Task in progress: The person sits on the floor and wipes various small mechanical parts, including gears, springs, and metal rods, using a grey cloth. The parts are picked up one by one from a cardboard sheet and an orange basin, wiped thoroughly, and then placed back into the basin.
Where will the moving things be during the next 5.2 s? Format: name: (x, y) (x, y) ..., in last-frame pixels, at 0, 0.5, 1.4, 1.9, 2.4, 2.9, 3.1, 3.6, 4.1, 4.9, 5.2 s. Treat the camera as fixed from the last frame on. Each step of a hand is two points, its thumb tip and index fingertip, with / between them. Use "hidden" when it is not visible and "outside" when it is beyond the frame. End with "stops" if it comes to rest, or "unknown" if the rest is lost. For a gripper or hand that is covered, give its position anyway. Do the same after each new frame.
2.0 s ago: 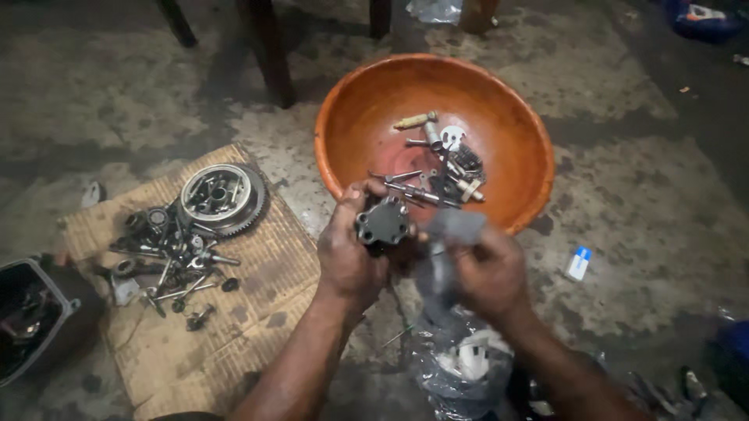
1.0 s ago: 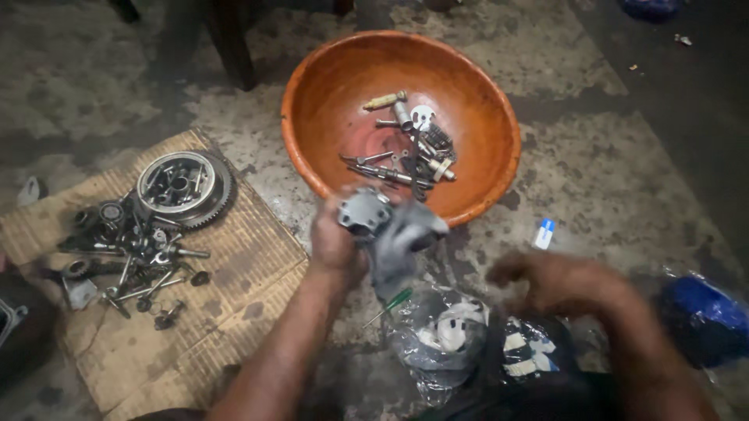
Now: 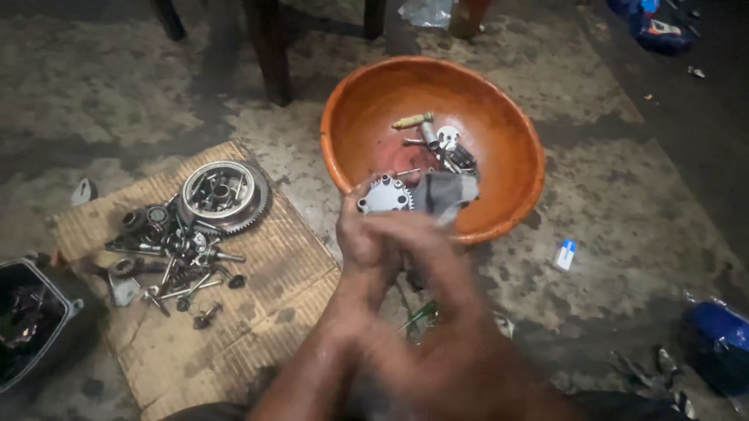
grey cloth: (445, 199) (513, 220) (454, 245) (447, 264) (472, 234) (493, 240) (446, 224) (448, 222) (453, 232) (463, 283) (456, 290)
metal pump with black gear: (386, 199) (406, 208) (432, 219) (429, 224) (457, 285) (439, 267) (432, 260) (430, 256) (408, 233) (432, 226) (447, 230)
left hand: (362, 188)/(392, 175) (380, 190)/(405, 185) (401, 198)/(420, 191) (389, 195)/(422, 190) (450, 215)/(474, 231) (413, 197)/(465, 222) (407, 194)/(453, 214) (401, 194)/(445, 205) (360, 186)/(414, 201) (404, 186)/(434, 197) (430, 196)/(447, 203)
right hand: (373, 311)/(401, 242) (513, 221)/(514, 212) (442, 262)/(444, 259) (456, 262)/(443, 248) (462, 264)/(459, 249) (496, 243)/(485, 233) (463, 253)/(440, 243) (465, 250)/(448, 234) (448, 275)/(440, 259) (460, 254)/(457, 241) (447, 257)/(452, 224)

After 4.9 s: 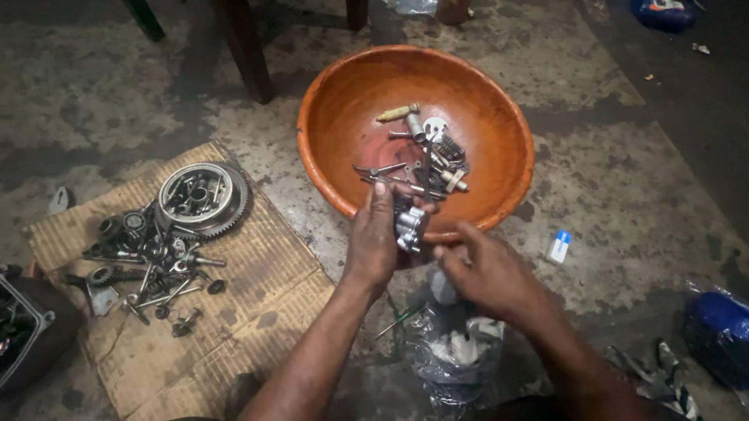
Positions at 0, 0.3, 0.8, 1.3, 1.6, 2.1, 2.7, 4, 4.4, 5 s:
grey cloth: (445, 284) (436, 292) (422, 302) (416, 305) (376, 336) (376, 336) (376, 336) (419, 230) (465, 250) (457, 248)
metal pump with black gear: (408, 226) (423, 230) (424, 232) (429, 200) (429, 239) (433, 228) (416, 223) (417, 273) (414, 273) (416, 239)
left hand: (377, 185)/(411, 195) (402, 195)/(423, 201) (404, 191)/(422, 199) (434, 226)/(416, 176) (427, 249)/(425, 217) (423, 217)/(428, 218) (403, 204)/(411, 210) (419, 230)/(417, 261) (411, 219)/(414, 247) (398, 221)/(402, 206)
right hand: (440, 253)/(440, 239) (426, 258)/(433, 223) (440, 239)/(416, 242) (432, 256)/(420, 232) (429, 277)/(427, 212) (436, 259)/(445, 200) (432, 289)/(448, 283) (459, 273)/(436, 257) (465, 257)/(441, 241) (458, 254)/(469, 203)

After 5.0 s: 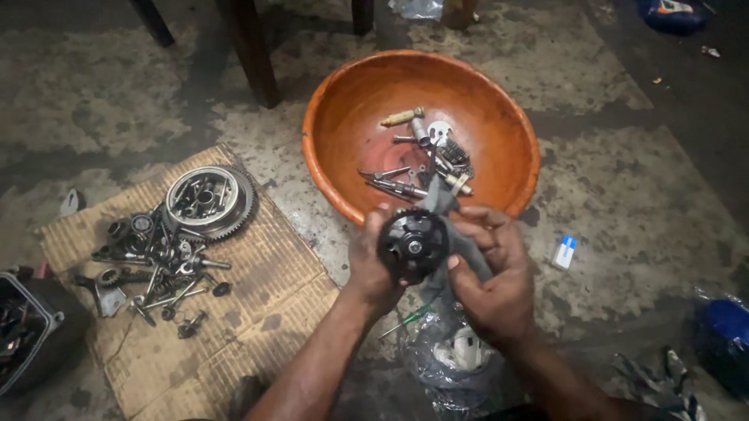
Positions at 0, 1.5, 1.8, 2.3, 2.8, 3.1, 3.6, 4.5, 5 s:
grey cloth: (454, 251) (456, 249) (497, 261) (502, 244) (477, 289) (455, 301) (468, 300) (480, 297) (461, 308)
metal pump with black gear: (413, 243) (406, 251) (423, 259) (438, 277) (403, 244) (418, 242) (408, 213) (418, 224) (430, 226)
left hand: (395, 225)/(400, 210) (414, 234)/(417, 226) (401, 222)/(425, 229) (423, 234)/(439, 246) (378, 210)/(399, 218) (399, 212)/(422, 221) (397, 208)/(400, 189) (409, 215)/(411, 197) (422, 222)/(422, 204)
right hand: (454, 258)/(466, 207) (438, 269)/(438, 220) (500, 216)/(495, 195) (494, 221)/(493, 198) (447, 260)/(445, 236) (444, 235)/(429, 247) (461, 275)/(445, 251) (457, 301)/(472, 294) (426, 257)/(449, 194)

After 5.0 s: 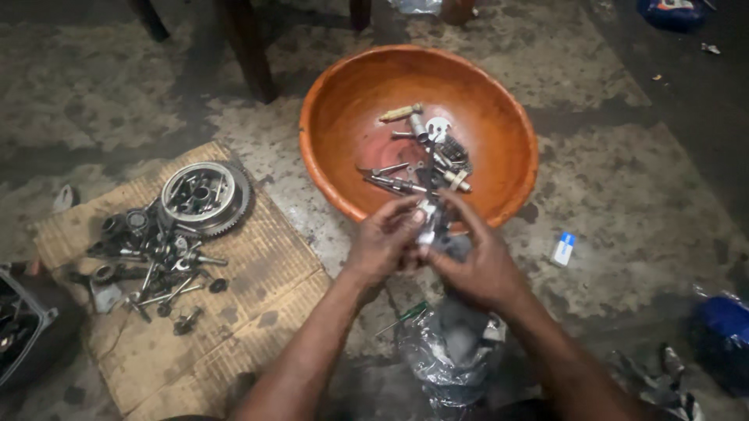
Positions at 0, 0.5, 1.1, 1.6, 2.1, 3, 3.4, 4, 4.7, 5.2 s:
grey cloth: (461, 304) (460, 248) (446, 228) (426, 274) (420, 320) (446, 272) (449, 248) (445, 272) (462, 300) (478, 283)
metal pump with black gear: (431, 222) (426, 197) (425, 191) stops
small steel gear: (114, 225) (114, 225) (114, 225) (114, 225) (114, 225) (122, 231) (197, 174) (405, 246) (431, 245) (435, 227)
left hand: (422, 218)/(423, 200) (425, 243)/(426, 217) (395, 212)/(388, 207) (426, 213)/(431, 205) (406, 213)/(401, 203) (130, 253)/(135, 224) (207, 175)/(204, 149) (405, 273)/(415, 226) (425, 260)/(442, 230) (426, 257)/(440, 207)
right hand: (426, 253)/(449, 190) (467, 228)/(466, 193) (500, 200)/(501, 199) (471, 248)/(443, 223) (479, 310)/(454, 299) (457, 296)/(434, 260) (449, 293)/(435, 261) (432, 327)/(421, 301) (455, 259)/(439, 253) (444, 254)/(429, 241)

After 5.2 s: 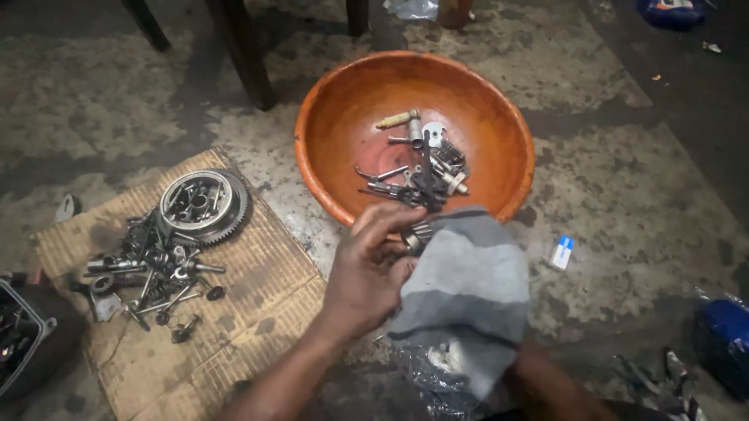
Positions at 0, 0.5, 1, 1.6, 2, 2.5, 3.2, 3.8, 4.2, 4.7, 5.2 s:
grey cloth: (466, 292) (477, 278) (452, 250) (440, 258) (455, 249) (458, 306) (490, 255) (469, 253) (468, 295) (435, 262) (440, 271)
small steel gear: (418, 236) (428, 240) (423, 229) (420, 220) (429, 230) (412, 193) (393, 152) stops
short metal pin: hidden hidden hidden hidden hidden hidden hidden hidden hidden (406, 255) (412, 238)
left hand: (413, 266)/(426, 215) (428, 258)/(440, 219) (439, 269)/(447, 216) (419, 245)/(410, 222) (423, 260)/(430, 208) (421, 272)/(454, 237) (453, 238)/(442, 217) (217, 237)/(210, 233) (207, 271)/(200, 263) (402, 236)/(404, 245) (406, 226)/(418, 231)
right hand: (431, 262)/(417, 250) (430, 258)/(417, 244) (469, 238)/(462, 225) (435, 245)/(429, 216) (439, 260)/(447, 232) (458, 245)/(438, 233) (517, 249)/(479, 208) (500, 267)/(456, 235) (482, 277)/(453, 245) (435, 263)/(425, 241) (439, 258)/(433, 238)

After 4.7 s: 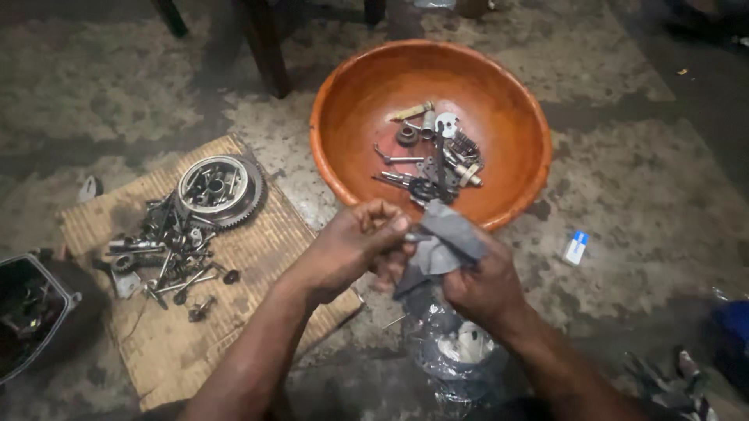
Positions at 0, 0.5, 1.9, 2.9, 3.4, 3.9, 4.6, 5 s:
grey cloth: (440, 246) (445, 254) (473, 247) (536, 254) (535, 240) (429, 251) (424, 253) (438, 304)
short metal pin: (412, 237) (417, 220) (429, 231) (408, 127) stops
small dark round metal part: (231, 277) (231, 277) (231, 277) (231, 277) (304, 261) (411, 237) (403, 236) hidden
left hand: (408, 219)/(410, 228) (413, 209)/(424, 214) (447, 240)/(456, 216) (227, 175)/(224, 169) (256, 262)/(249, 254) (409, 230)/(409, 234) (402, 221)/(396, 238) (421, 235)/(398, 239)
right hand: (440, 246)/(431, 224) (444, 241)/(439, 222) (465, 237)/(463, 211) (464, 261)/(445, 238) (461, 250)/(450, 222) (437, 253)/(433, 243) (442, 243)/(431, 237) (448, 243)/(426, 236)

